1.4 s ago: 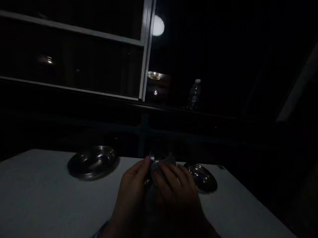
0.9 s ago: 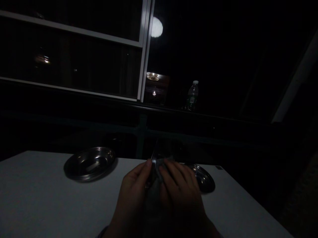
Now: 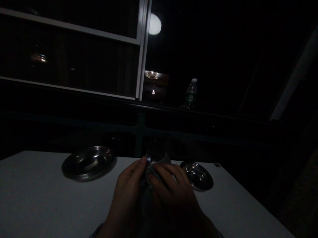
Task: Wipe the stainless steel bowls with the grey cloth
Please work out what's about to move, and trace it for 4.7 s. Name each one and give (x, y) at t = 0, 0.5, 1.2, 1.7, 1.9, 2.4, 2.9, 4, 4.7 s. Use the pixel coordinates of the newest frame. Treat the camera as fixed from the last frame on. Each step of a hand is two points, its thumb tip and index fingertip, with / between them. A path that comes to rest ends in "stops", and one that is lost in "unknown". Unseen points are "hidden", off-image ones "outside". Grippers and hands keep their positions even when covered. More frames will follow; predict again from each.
small stainless steel bowl: (155, 160) (156, 161) (158, 159) (161, 158) (158, 159) (162, 161) (163, 162) (161, 160) (153, 161)
grey cloth: (159, 167) (163, 167) (162, 167) (159, 171) (164, 166) (166, 167) (165, 170) (162, 170) (161, 169)
left hand: (150, 159)/(155, 162) (152, 161)/(156, 162) (152, 160)/(158, 164) (159, 162)/(165, 166) (154, 160)/(160, 164) (157, 164)/(164, 165) (159, 166)/(166, 167) (158, 162)/(164, 163) (148, 156)/(153, 159)
right hand: (155, 186)/(148, 174) (154, 186)/(147, 173) (158, 185)/(150, 173) (164, 179)/(158, 165) (158, 187)/(149, 178) (163, 183)/(154, 172) (167, 181)/(157, 171) (163, 184)/(154, 172) (155, 191)/(149, 180)

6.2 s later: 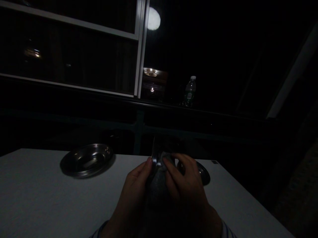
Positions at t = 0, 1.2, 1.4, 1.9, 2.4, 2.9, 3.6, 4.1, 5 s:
grey cloth: (160, 176) (162, 161) (160, 174) (159, 173) (158, 166) (162, 164) (169, 163) (169, 161) (163, 164)
left hand: (157, 158)/(164, 162) (150, 157)/(156, 164) (155, 159)/(162, 165) (156, 160)/(163, 167) (153, 160)/(158, 169) (156, 166)/(158, 167) (148, 153)/(154, 166) (155, 161)/(158, 172) (159, 163)/(164, 169)
right hand: (169, 172)/(163, 159) (154, 186)/(148, 176) (163, 176)/(156, 162) (163, 176)/(156, 163) (158, 181)/(152, 168) (158, 182)/(152, 171) (154, 191)/(146, 185) (161, 184)/(153, 174) (161, 178)/(154, 168)

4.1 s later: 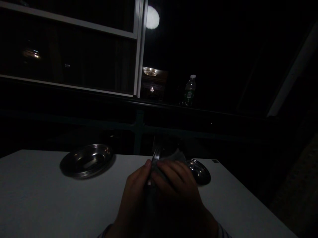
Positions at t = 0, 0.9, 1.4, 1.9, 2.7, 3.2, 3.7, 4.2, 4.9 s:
small stainless steel bowl: (161, 157) (162, 157) (163, 158) (163, 157) (156, 160) (157, 162) (161, 159) (157, 161) (155, 160)
grey cloth: (169, 161) (163, 164) (168, 160) (164, 163) (160, 165) (160, 169) (161, 167) (161, 167) (166, 163)
left hand: (155, 161)/(158, 172) (158, 163)/(163, 170) (158, 162)/(164, 166) (159, 162)/(162, 170) (151, 157)/(156, 163) (151, 158)/(159, 167) (153, 160)/(159, 174) (152, 159)/(159, 167) (146, 156)/(153, 165)
right hand: (161, 184)/(153, 175) (161, 179)/(153, 169) (162, 179)/(153, 171) (162, 179)/(155, 167) (161, 178)/(155, 166) (161, 179)/(155, 167) (160, 181)/(154, 171) (162, 179)/(156, 169) (154, 188)/(148, 181)

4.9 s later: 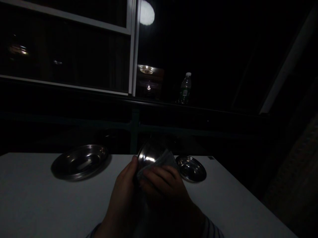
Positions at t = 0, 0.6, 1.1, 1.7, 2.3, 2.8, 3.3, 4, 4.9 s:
small stainless steel bowl: (150, 159) (151, 159) (156, 163) (158, 170) (155, 158) (152, 158) (155, 159) (157, 173) (153, 164)
grey cloth: (162, 162) (157, 163) (155, 171) (163, 173) (163, 161) (162, 162) (161, 162) (161, 175) (158, 164)
left hand: (141, 156)/(148, 165) (145, 159)/(153, 170) (151, 163)/(157, 177) (151, 163)/(154, 186) (148, 161)/(153, 168) (144, 163)/(145, 164) (149, 164)/(150, 167) (151, 164)/(154, 180) (142, 160)/(152, 169)
right hand: (149, 189)/(143, 181) (156, 180)/(149, 168) (160, 176)/(153, 164) (168, 168)/(163, 155) (152, 184)/(145, 174) (147, 189)/(140, 181) (154, 179)/(148, 169) (167, 169)/(160, 157) (151, 183)/(145, 171)

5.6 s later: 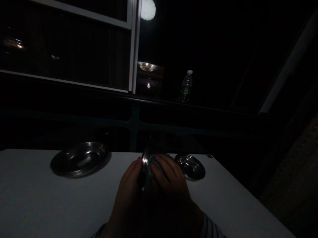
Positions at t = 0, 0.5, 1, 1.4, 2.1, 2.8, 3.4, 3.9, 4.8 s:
small stainless steel bowl: (151, 162) (153, 167) (155, 169) (154, 171) (157, 164) (158, 176) (157, 164) (142, 161) hidden
grey cloth: (155, 167) (158, 172) (162, 173) (159, 175) (166, 162) (167, 173) (162, 165) (161, 165) (165, 163)
left hand: (146, 162)/(149, 166) (145, 162)/(151, 170) (149, 170)/(150, 172) (147, 165)/(151, 174) (145, 160)/(152, 175) (145, 159)/(153, 176) (148, 160)/(153, 173) (134, 154)/(138, 154) unknown
right hand: (153, 182)/(148, 170) (162, 174)/(157, 160) (166, 170)/(160, 156) (162, 176)/(156, 164) (154, 184)/(149, 174) (171, 165)/(165, 156) (154, 180)/(149, 171) (145, 193)/(138, 186) (152, 183)/(146, 172)

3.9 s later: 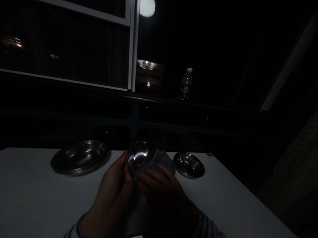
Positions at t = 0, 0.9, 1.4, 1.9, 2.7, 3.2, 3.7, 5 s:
small stainless steel bowl: (141, 159) hidden hidden (145, 156) (150, 158) (152, 157) (159, 166) (156, 168)
grey cloth: (160, 163) (164, 160) (158, 163) (160, 163) (159, 163) (161, 162) (164, 169) (161, 172)
right hand: (144, 190)/(137, 184) (151, 180)/(145, 170) (148, 192)/(141, 181) (150, 191)/(143, 181) (152, 189)/(147, 176) (152, 189)/(146, 178) (170, 168)/(164, 157) (166, 168)/(160, 155)

